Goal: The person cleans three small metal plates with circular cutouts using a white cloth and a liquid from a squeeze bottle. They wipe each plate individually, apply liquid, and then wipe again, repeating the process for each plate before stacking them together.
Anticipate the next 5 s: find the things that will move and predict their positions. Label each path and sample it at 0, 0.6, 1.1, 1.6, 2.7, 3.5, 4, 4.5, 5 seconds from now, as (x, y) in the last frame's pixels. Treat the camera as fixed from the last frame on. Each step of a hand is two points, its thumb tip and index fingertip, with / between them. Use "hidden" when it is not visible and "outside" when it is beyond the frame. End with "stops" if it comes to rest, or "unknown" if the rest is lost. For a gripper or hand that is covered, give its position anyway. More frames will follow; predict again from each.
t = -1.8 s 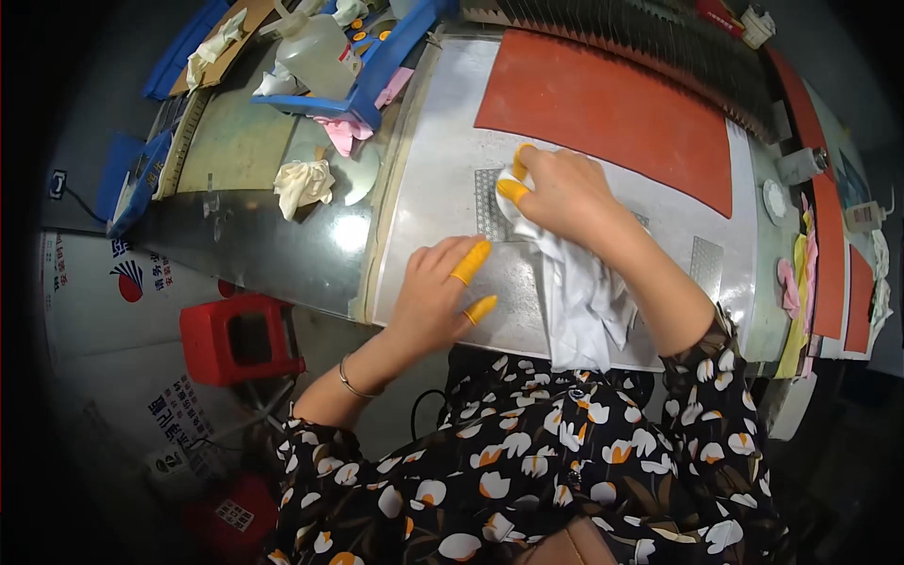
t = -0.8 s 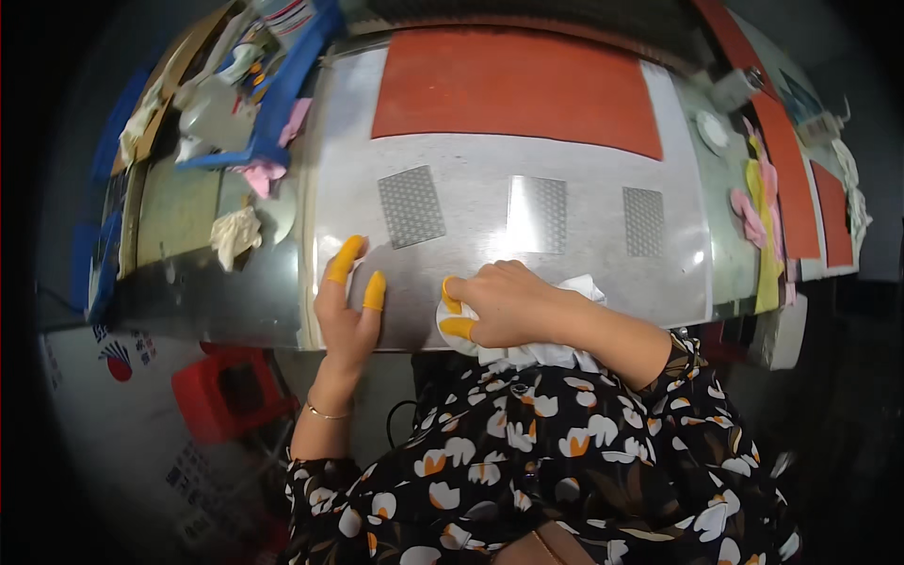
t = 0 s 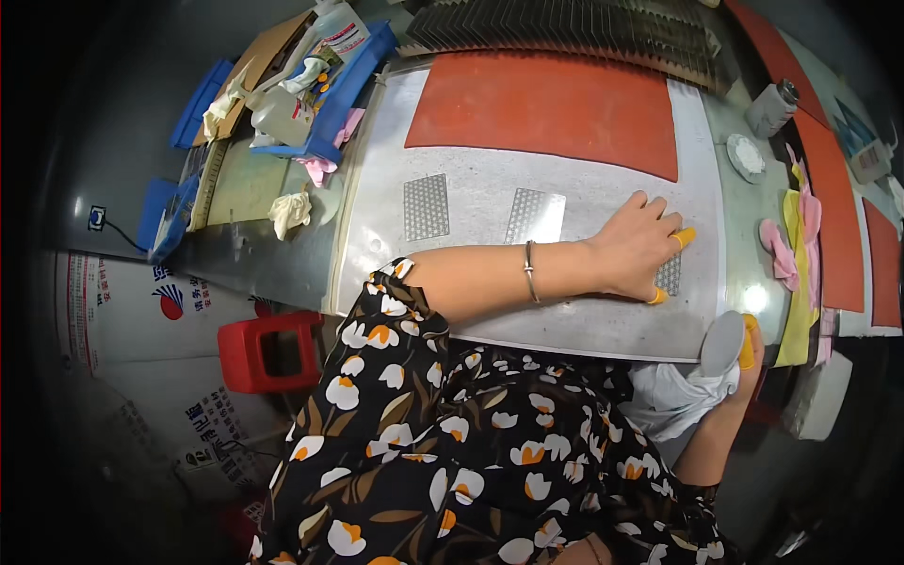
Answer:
white cloth wrapped around a round pad: (692, 379) (698, 374) (696, 373) (694, 375) (572, 320) (329, 107) (317, 99) (429, 141) (783, 410)
small metal plate with circular cutouts: (535, 218) (544, 234) (545, 216) (532, 213) stops
small metal plate with circular cutouts: (668, 266) (636, 240) stops
left hand: (658, 294)/(683, 233) (531, 280)/(555, 188) (532, 254)/(550, 172) (438, 250)/(433, 169) (573, 368)/(575, 333) (311, 114)/(281, 112) (305, 123)/(287, 119) (301, 99)/(270, 82) (788, 246)/(804, 245)
right hand: (740, 327)/(731, 324) (725, 333)/(719, 327) (724, 331)/(718, 327) (730, 332)/(722, 327) (578, 276)/(571, 265) (309, 30)/(290, 42) (289, 34)/(276, 46) outside/(381, 17) (823, 357)/(818, 355)

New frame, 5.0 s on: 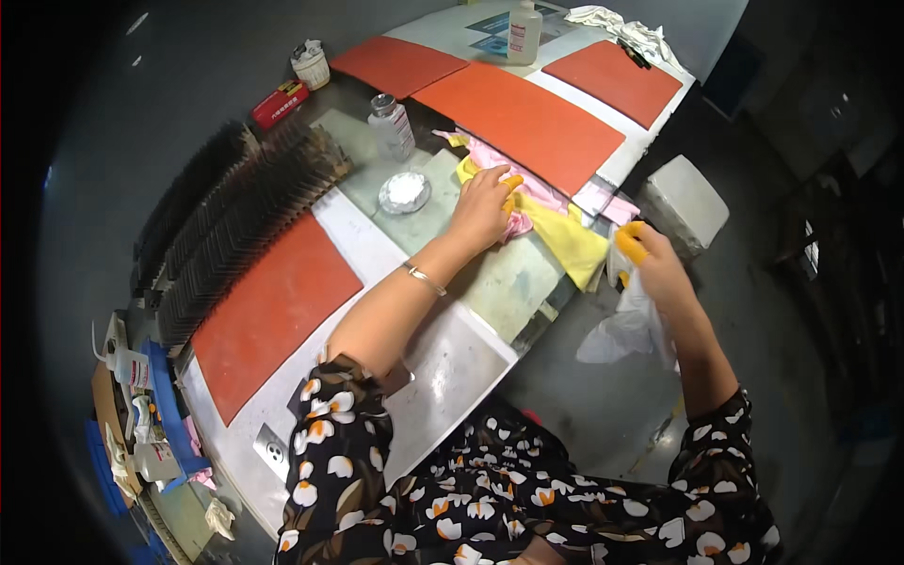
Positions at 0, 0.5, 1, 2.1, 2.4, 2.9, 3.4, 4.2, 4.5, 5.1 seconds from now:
white cloth wrapped around a round pad: (629, 308) (591, 263) (558, 342) (468, 410) (376, 398) (404, 438) (331, 436) (445, 368) (436, 360) (455, 400)
left hand: (503, 206)/(515, 186) (516, 202)/(522, 190) (387, 328)/(374, 292) (393, 463)/(362, 436) (377, 474)/(343, 447) (355, 486)/(327, 466) (339, 499)/(310, 481) (387, 473)/(361, 449) (430, 447)/(403, 413) (418, 469)/(389, 439)
right hand: (613, 237)/(611, 238) (550, 229)/(554, 219) (518, 313)/(525, 292) (409, 405)/(421, 383) (304, 390)/(314, 369) (353, 443)/(360, 419) (268, 428)/(273, 411) (386, 350)/(397, 328) (372, 342)/(384, 325) (411, 407)/(419, 391)

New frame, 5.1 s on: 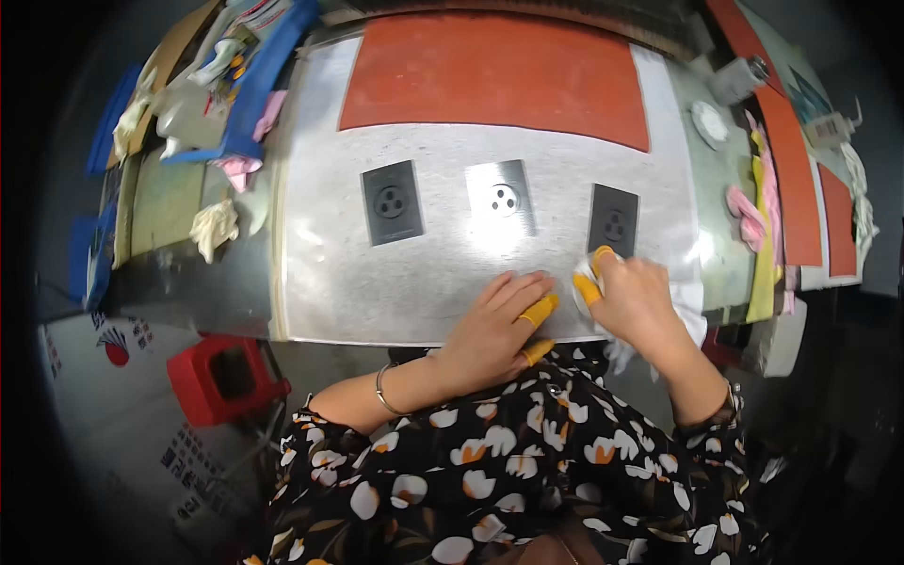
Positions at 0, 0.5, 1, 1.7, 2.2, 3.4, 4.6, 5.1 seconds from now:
white cloth wrapped around a round pad: (633, 314) (657, 341) (655, 343) (661, 335) (659, 334) (663, 341) (468, 226) (468, 256)
left hand: (533, 343)/(543, 294) (392, 251)/(367, 159) (339, 204)/(339, 171) (324, 198)/(331, 172) (322, 197)/(329, 170) (326, 211)/(336, 171) (420, 315)/(403, 268) (393, 314)/(380, 271)
right hand: (585, 283)/(603, 275) (683, 286)/(689, 279) (687, 297)/(688, 290) (679, 298)/(684, 286) (685, 296)/(686, 282) (715, 289)/(715, 279) (395, 166)/(413, 151) (414, 239)/(419, 224)

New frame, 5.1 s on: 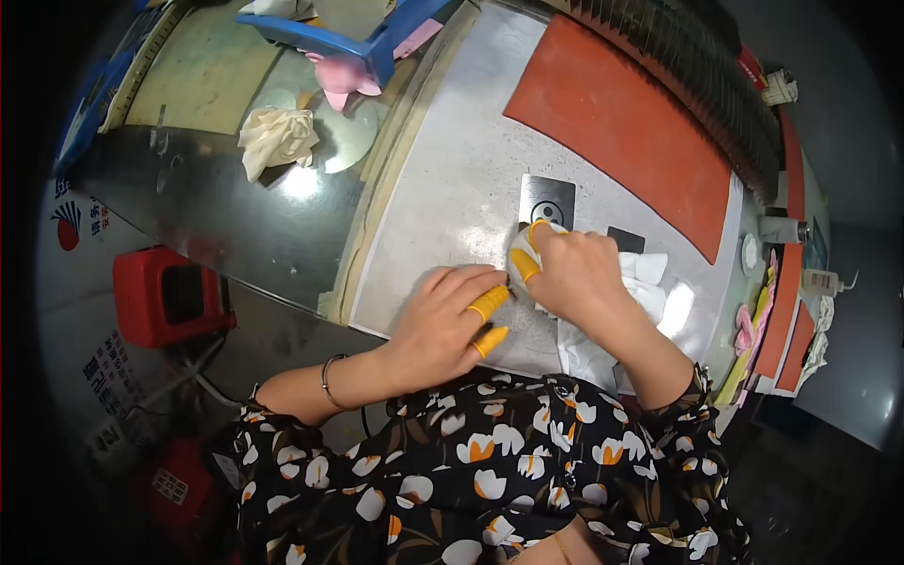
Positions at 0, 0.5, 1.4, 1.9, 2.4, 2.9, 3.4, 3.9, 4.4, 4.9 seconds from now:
white cloth wrapped around a round pad: (586, 304) (632, 392) (647, 404) (647, 410) (649, 404) (654, 397) (654, 395) (649, 396) (646, 399) (644, 408)
small metal plate with circular cutouts: (547, 210) (543, 218) outside outside hidden hidden hidden hidden hidden hidden
small metal plate with circular cutouts: (626, 243) (626, 243) (626, 243) (626, 243) (626, 243) (626, 243) (626, 243) (628, 287) outside outside
left hand: (493, 331)/(503, 287) (520, 269)/(513, 200) outside outside (643, 173)/(684, 116) (550, 300)/(577, 209) (584, 307)/(615, 223) (594, 315)/(624, 240) outside outside
right hand: (534, 263)/(545, 252) (635, 354)/(645, 344) (698, 374)/(695, 372) (700, 381)/(696, 379) (704, 374)/(704, 368) (711, 366)/(708, 362) (713, 366)/(710, 361) (704, 362)/(705, 360) (701, 371)/(698, 368) (702, 378)/(698, 377)

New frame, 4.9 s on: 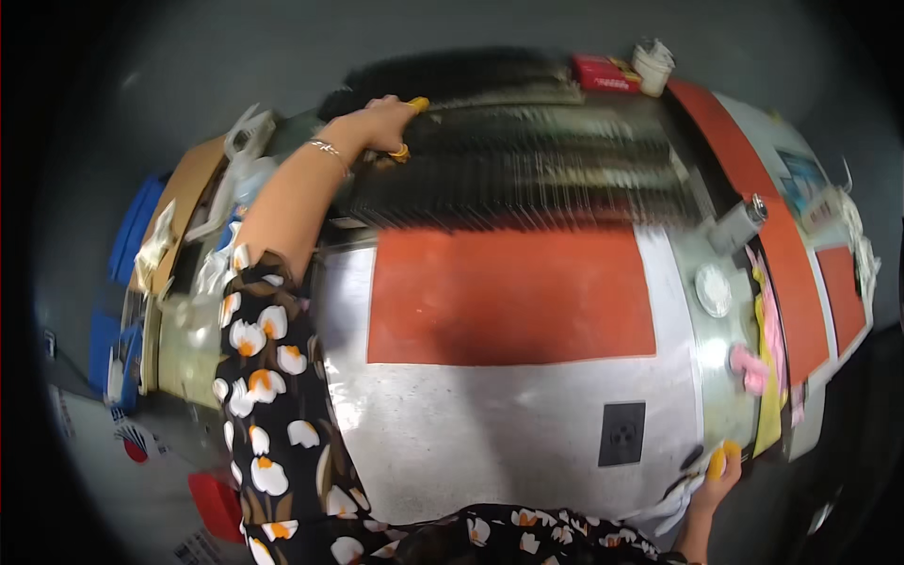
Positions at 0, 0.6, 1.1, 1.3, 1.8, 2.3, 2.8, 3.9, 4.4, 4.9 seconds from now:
white cloth wrapped around a round pad: (670, 500) (681, 482) (675, 487) (677, 485) (666, 497) (684, 491) (673, 497) (741, 418) stops
small metal plate with circular cutouts: (621, 434) (621, 434) (617, 437) (622, 440) (415, 197) (412, 125) hidden hidden hidden hidden
long slotted rack of dark plates: (516, 169) (516, 169) (516, 169) (516, 169) (516, 169) (516, 169) (516, 169) (516, 169) (507, 182) (526, 224)
left hand: (389, 152)/(398, 118) (574, 444)/(582, 365) (599, 466)/(607, 397) (600, 467)/(621, 399) (422, 246)/(387, 144) (398, 148)/(403, 113) (422, 111)/(436, 62) (524, 478)/(536, 429) (537, 474)/(553, 423) (537, 382)/(525, 357)
right hand: (716, 448)/(714, 445) (708, 442)/(711, 434) (701, 443)/(703, 435) (702, 440)/(704, 432) (712, 443)/(714, 436) (727, 441)/(724, 436) (720, 439)/(718, 434) (672, 184)/(674, 182) (669, 176)/(659, 184) (696, 263)/(682, 252)

